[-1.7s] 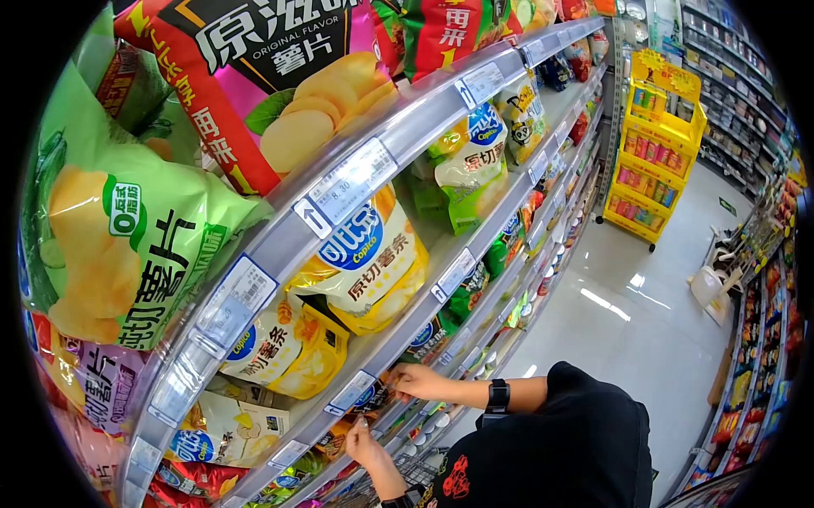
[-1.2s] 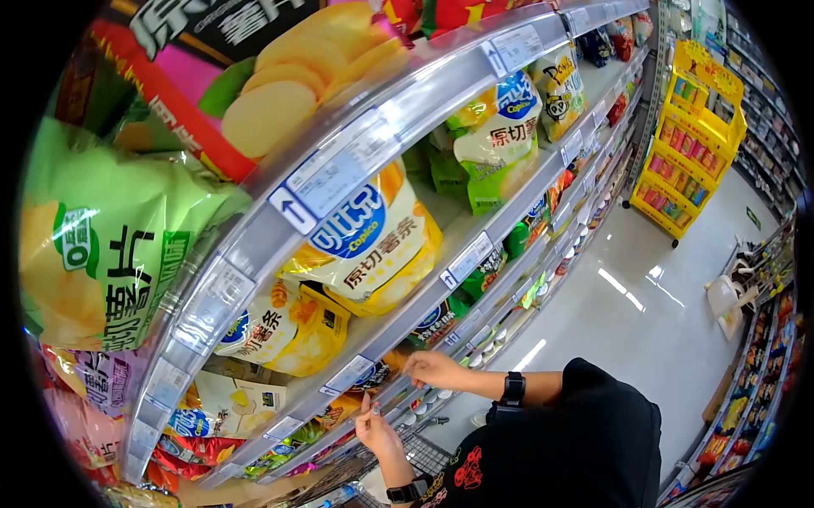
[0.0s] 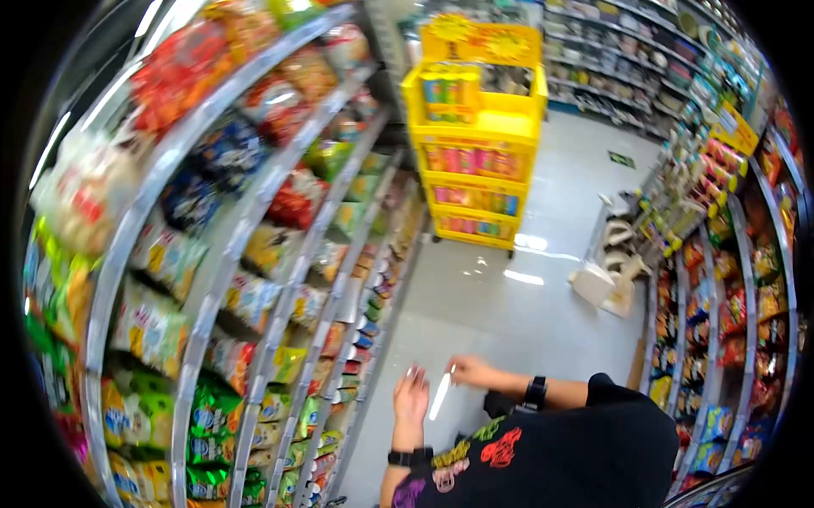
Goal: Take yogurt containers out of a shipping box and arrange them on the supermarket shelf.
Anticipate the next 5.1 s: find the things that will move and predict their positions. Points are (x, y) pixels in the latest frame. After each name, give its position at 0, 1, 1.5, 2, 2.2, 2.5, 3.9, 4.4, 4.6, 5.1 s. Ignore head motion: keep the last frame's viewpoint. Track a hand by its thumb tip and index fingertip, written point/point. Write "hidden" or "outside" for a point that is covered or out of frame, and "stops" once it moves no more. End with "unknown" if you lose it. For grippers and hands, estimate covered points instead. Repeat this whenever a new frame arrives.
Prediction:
left hand: (408, 374)/(411, 366) (618, 140)/(630, 149) (614, 94)/(627, 103) (586, 66)/(598, 71) (575, 66)/(587, 72) (560, 85)/(560, 86) (546, 102)/(544, 102) (546, 113)/(547, 109) (549, 117)/(551, 113) (553, 112)/(552, 110)
right hand: (448, 373)/(446, 372) (615, 139)/(616, 142) (615, 93)/(617, 98) (592, 71)/(592, 74) (577, 76)/(581, 80) (559, 85)/(558, 90) (534, 118)/(535, 123) (537, 121)/(542, 124) (544, 126)/(548, 126) (546, 121)/(551, 123)

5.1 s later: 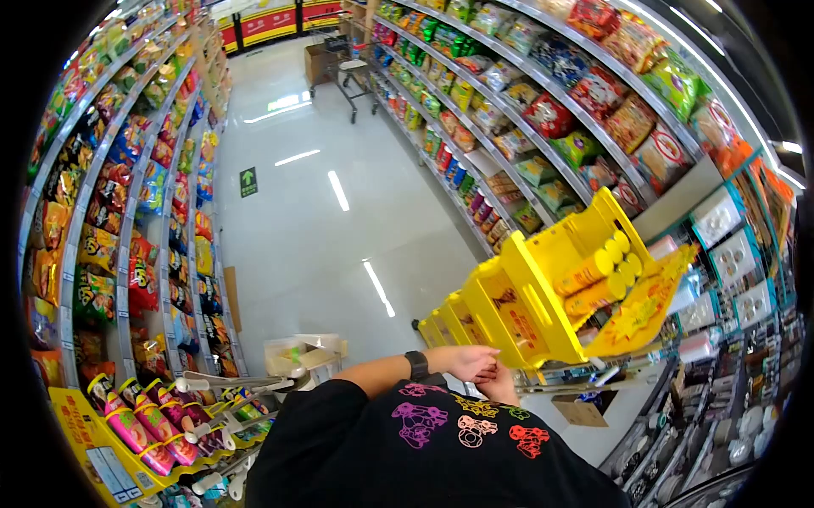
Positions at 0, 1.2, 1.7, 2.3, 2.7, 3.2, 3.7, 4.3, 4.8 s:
open cardboard box of blue cups: hidden (599, 389) (599, 389) (599, 389) (598, 386) (585, 392) (595, 395) (607, 465) outside
blue cup with dark cookies on lid: hidden hidden (600, 385) (600, 385) (600, 382) (586, 386) (597, 391) (610, 457) (568, 503)
left hand: (498, 354)/(503, 371) (613, 468)/(611, 467) (609, 437)/(606, 435) (622, 403)/(625, 413) (611, 411)/(608, 425) (600, 417)/(597, 425) (601, 425)/(599, 429) (630, 504)/(629, 507) outside
right hand: (495, 359)/(489, 359) (609, 491)/(605, 488) (620, 482)/(615, 485) (652, 377)/(651, 378) (636, 367)/(637, 361) (626, 367)/(627, 367) (632, 378)/(633, 377) (658, 425)/(658, 421) (635, 467)/(632, 461)

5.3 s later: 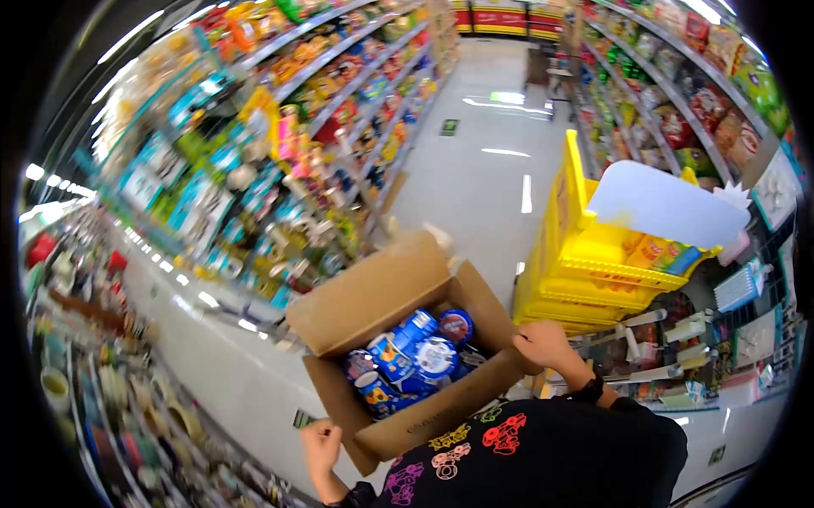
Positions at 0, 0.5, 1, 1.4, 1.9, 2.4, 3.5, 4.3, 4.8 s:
open cardboard box of blue cups: (413, 359) (451, 200) (484, 124) (486, 94) (506, 58) (517, 32) (554, 12) (556, 26) (555, 34)
blue cup with dark cookies on lid: (435, 357) (463, 221) (492, 145) (494, 110) (511, 68) (525, 38) hidden (557, 30) (555, 38)
left hand: (338, 430)/(333, 439) (381, 177)/(372, 179) (435, 91)/(429, 91) (448, 80)/(444, 81) (476, 49)/(472, 50) (491, 27)/(488, 28) (547, 7)/(546, 8) (546, 26)/(544, 26) (542, 34)/(542, 35)
right hand: (515, 336)/(525, 340) (516, 229)/(521, 244) (518, 167)/(520, 179) (516, 111)/(520, 117) (532, 70)/(534, 75) (545, 39)/(548, 42) (572, 20)/(571, 21) (562, 34)/(562, 36) (561, 44)/(563, 46)

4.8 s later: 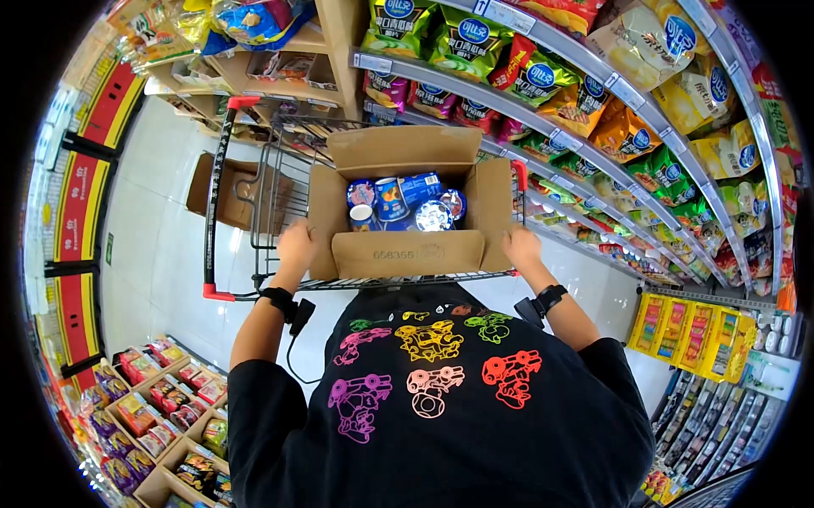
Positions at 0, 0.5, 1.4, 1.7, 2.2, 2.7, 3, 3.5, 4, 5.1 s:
open cardboard box of blue cups: (407, 206) (411, 211) (414, 230) (407, 216) stops
blue cup with dark cookies on lid: (432, 217) (442, 228) (442, 228) (439, 231) (443, 229) (440, 238) (354, 235) (291, 269) (274, 263) (265, 265)
left hand: (315, 233)/(308, 227) (376, 261)/(361, 263) (378, 300)/(364, 277) (378, 296)/(370, 276) (381, 290)/(375, 264) (430, 266)/(405, 204) (387, 258)/(329, 212) (331, 288)/(298, 229) (321, 268)/(271, 235) (300, 279)/(256, 239)
right hand: (505, 233)/(512, 227) (462, 270)/(467, 261) (464, 285)/(461, 242) (436, 253)/(431, 208) (437, 248)/(442, 204) (431, 272)/(439, 185) (375, 280)/(401, 182) (340, 285)/(336, 217) (315, 281)/(316, 221) (317, 274)/(314, 228)

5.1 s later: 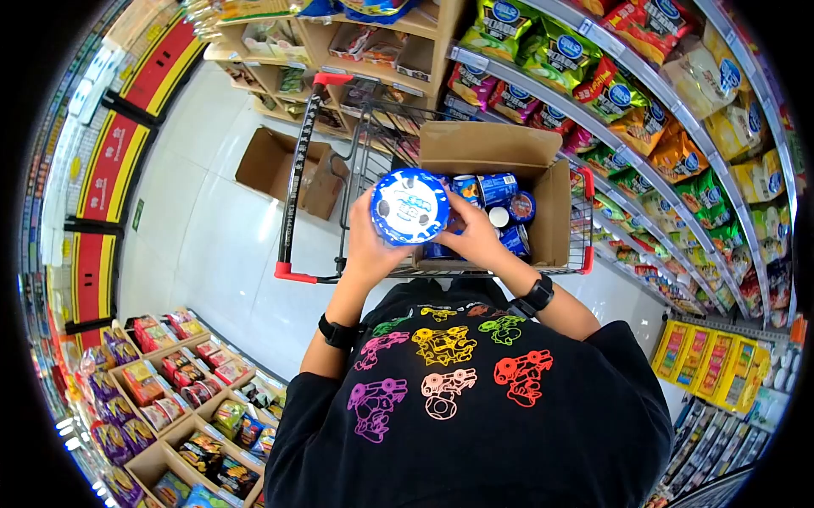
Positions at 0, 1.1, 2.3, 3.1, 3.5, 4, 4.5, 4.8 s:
blue cup with dark cookies on lid: (410, 207) (392, 232) (387, 225) (389, 226) stops
left hand: (415, 240)/(376, 189) (378, 229)/(380, 221) (376, 227)/(371, 216) (378, 228)/(365, 217) (382, 230)/(365, 218) (384, 231)/(368, 222) (387, 232)/(369, 221) (389, 236)/(369, 223)
right hand: (434, 237)/(437, 190) (415, 246)/(416, 217) (418, 243)/(415, 208) (415, 240)/(415, 205) (410, 235)/(412, 200) (413, 235)/(412, 202) (414, 240)/(413, 208) (414, 242)/(413, 208)

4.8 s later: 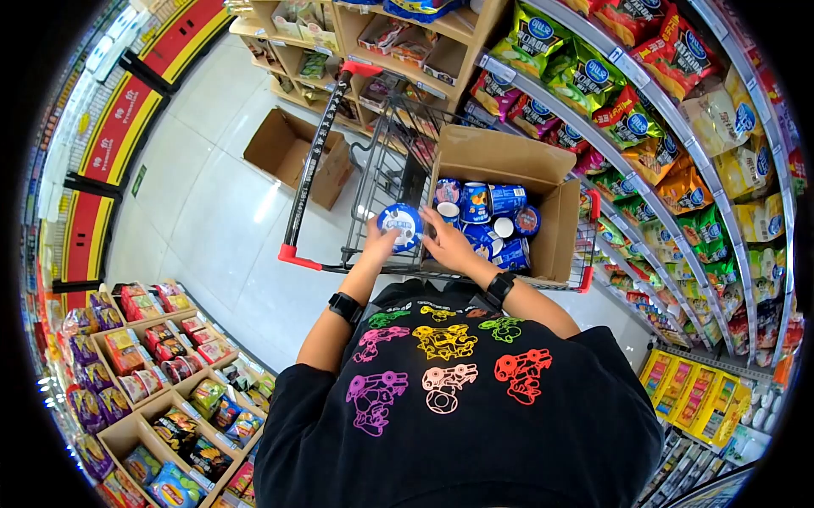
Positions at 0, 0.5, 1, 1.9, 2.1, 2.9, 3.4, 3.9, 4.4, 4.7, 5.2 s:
blue cup with golden cookie on lid: (480, 239) (480, 239) (486, 242) (489, 169) (422, 165) (402, 186) stops
blue cup with dark cookies on lid: hidden hidden hidden hidden hidden hidden (486, 231) (485, 235) (496, 230) (510, 213) (488, 173)
left hand: (399, 232)/(379, 217) (401, 232)/(381, 214) (487, 232)/(481, 226) (476, 188)/(469, 157) (410, 183)/(396, 151) (391, 210)/(374, 181) (458, 198)/(450, 170) (482, 227)/(479, 231) (496, 226)/(480, 225) (488, 210)/(472, 193) (495, 212)/(461, 136)
right hand: (425, 240)/(427, 206) (471, 242)/(468, 226) (491, 233)/(494, 241) (540, 170)/(527, 158) (475, 179)/(468, 157) (422, 198)/(428, 170) (491, 212)/(490, 214) (484, 244)/(502, 233) (488, 239)/(499, 232) (520, 222)/(523, 206) (500, 211)/(505, 160)

